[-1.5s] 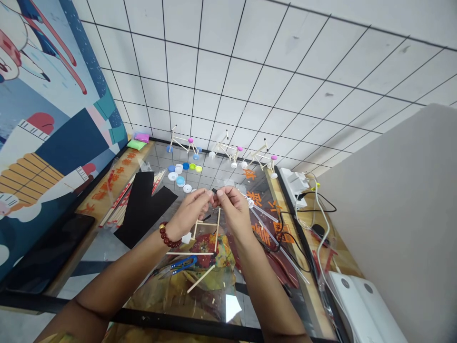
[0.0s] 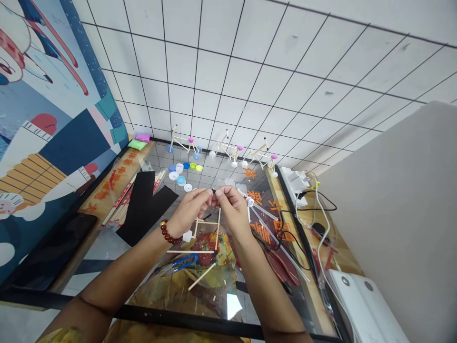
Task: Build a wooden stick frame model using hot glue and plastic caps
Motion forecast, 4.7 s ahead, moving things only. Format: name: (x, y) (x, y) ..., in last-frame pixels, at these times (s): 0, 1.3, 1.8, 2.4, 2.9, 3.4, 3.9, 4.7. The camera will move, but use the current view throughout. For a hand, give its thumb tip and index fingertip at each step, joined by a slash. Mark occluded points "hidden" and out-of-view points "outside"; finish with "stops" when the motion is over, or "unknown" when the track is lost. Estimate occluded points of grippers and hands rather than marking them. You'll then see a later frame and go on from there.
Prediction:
left hand: (212, 190)/(208, 204) (210, 188)/(207, 203) (211, 190)/(216, 199) (209, 187)/(212, 188) (205, 185)/(208, 180) (204, 184)/(206, 179) (203, 185)/(207, 181) (207, 188)/(205, 184)
right hand: (217, 191)/(216, 196) (217, 190)/(215, 196) (224, 186)/(220, 187) (209, 194)/(206, 197) (210, 195)/(207, 199) stops

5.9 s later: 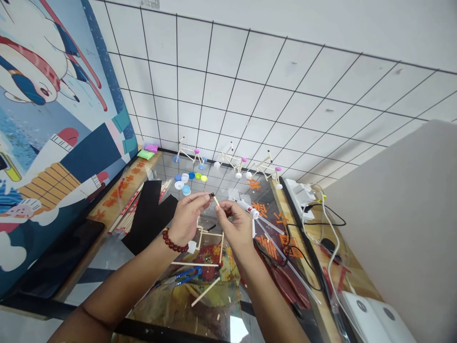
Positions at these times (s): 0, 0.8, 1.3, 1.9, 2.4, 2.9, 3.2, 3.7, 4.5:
left hand: (211, 196)/(209, 195) (216, 202)/(213, 196) (215, 199)/(212, 195) (211, 201)/(212, 197) (213, 199)/(213, 196) (215, 202)/(213, 195) (217, 202)/(213, 197) (217, 203)/(214, 199) (226, 211)/(224, 208)
right hand: (218, 207)/(216, 208) (222, 209)/(218, 207) (218, 211)/(217, 206) (220, 209)/(216, 208) (220, 209)/(215, 207) (220, 209)/(214, 206) (218, 209)/(212, 208) (227, 209)/(228, 203) (227, 214)/(227, 212)

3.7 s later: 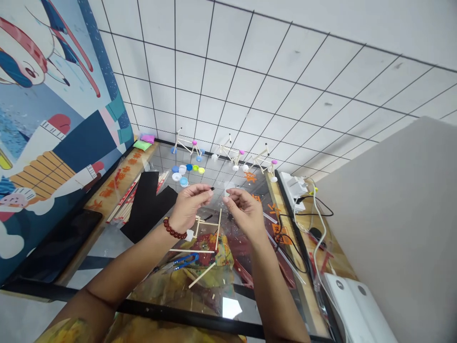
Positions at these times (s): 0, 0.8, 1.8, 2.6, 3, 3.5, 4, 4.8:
short wooden stick with black tip: (206, 191) (216, 195) (201, 182) (212, 194) (216, 198) stops
blue thread snips: (185, 260) (185, 260) (180, 259) (236, 220) stops
left hand: (216, 193)/(212, 189) (224, 201)/(222, 198) (208, 187)/(205, 179) (218, 194)/(214, 196) (221, 199)/(217, 201) (223, 200)/(217, 204) (225, 202)/(219, 205) (225, 203)/(221, 205)
right hand: (224, 199)/(225, 194) (224, 204)/(224, 202) (195, 266)/(188, 259) (245, 231)/(239, 220) (243, 227)/(238, 221) (240, 225)/(234, 222) (241, 224)/(235, 223) (242, 225)/(236, 226)

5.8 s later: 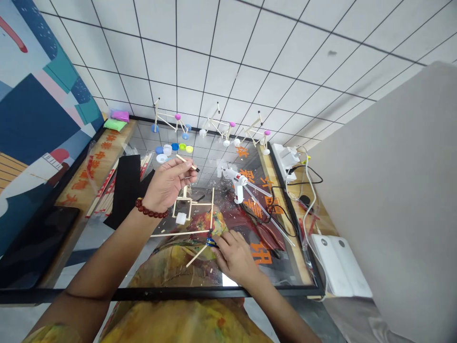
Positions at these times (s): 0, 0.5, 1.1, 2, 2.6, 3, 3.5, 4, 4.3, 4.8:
short wooden stick with black tip: (187, 163) (207, 179) (199, 173) (202, 174) (203, 175) (197, 171) (198, 170) (198, 170) (200, 172) (209, 179)
white hot glue gun: (239, 182) (239, 181) (245, 196) (242, 196) (242, 196) (238, 179) (225, 188) (228, 185) stops
plain wooden stick: (196, 255) (196, 255) (196, 255) (196, 255) (196, 255) (196, 255) (196, 255) (193, 264) (222, 211) (233, 190)
left hand: (193, 164)/(191, 165) (215, 182)/(212, 184) (208, 174)/(204, 177) (210, 175)/(207, 177) (210, 176)/(207, 177) (204, 173)/(200, 170) (206, 173)/(201, 170) (202, 170)/(198, 164) (206, 173)/(202, 166) (214, 180)/(210, 174)
right hand: (214, 249)/(212, 241) (236, 189)/(240, 182) (242, 209)/(236, 200) (239, 210)/(234, 201) (240, 211)/(235, 201) (239, 193)/(237, 184) (233, 195)/(229, 186) (199, 260)/(199, 261) (226, 222)/(219, 219) (231, 199)/(225, 193)

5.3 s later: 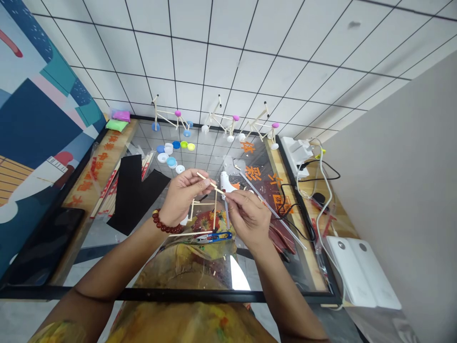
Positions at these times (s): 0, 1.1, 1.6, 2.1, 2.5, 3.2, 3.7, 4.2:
short wooden stick with black tip: (207, 180) (207, 181) (207, 181) (208, 182) (208, 182) (208, 182) (205, 183) (171, 199)
plain wooden stick: (228, 195) (234, 197) (234, 198) (235, 198) (233, 197) (227, 200) (216, 221) (223, 233)
left hand: (213, 181)/(208, 178) (214, 183)/(209, 180) (214, 182)/(209, 180) (215, 183)/(209, 181) (214, 182)/(208, 181) (213, 182)/(208, 182) (209, 180)/(203, 183) (178, 202)/(176, 194)
right hand: (231, 202)/(223, 196) (235, 200)/(231, 196) (234, 204)/(230, 199) (234, 203)/(229, 198) (233, 204)/(227, 198) (231, 207)/(222, 204) (222, 222)/(215, 221) (219, 224)/(215, 223)

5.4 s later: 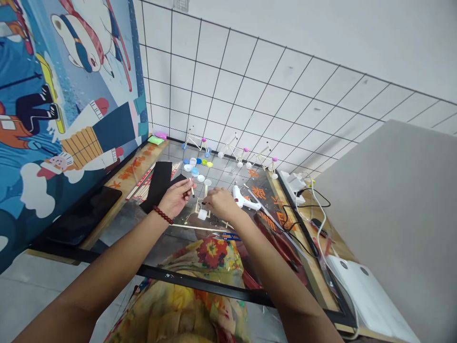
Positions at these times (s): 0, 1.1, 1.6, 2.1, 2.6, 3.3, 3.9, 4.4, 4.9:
short wooden stick with black tip: (192, 189) (194, 190) (195, 192) (204, 201) (204, 200) (205, 203) (207, 204) (205, 201) (205, 198)
white hot glue gun: (241, 199) (241, 199) (240, 197) (239, 196) (254, 200) (234, 220) (237, 213) (240, 211) (237, 215)
left hand: (195, 183)/(193, 182) (196, 187)/(196, 185) (198, 189)/(198, 186) (208, 200)/(207, 198) (207, 198)/(206, 197) (209, 202)/(208, 202) (208, 204)/(210, 200) (206, 203)/(206, 197) (208, 201)/(206, 197)
right hand: (207, 204)/(206, 206) (209, 199)/(211, 201) (248, 205)/(241, 197) (246, 205)/(243, 195) (252, 204)/(249, 199) (223, 219)/(228, 222) (228, 213)/(232, 219) (231, 210)/(236, 217) (228, 214)/(233, 218)

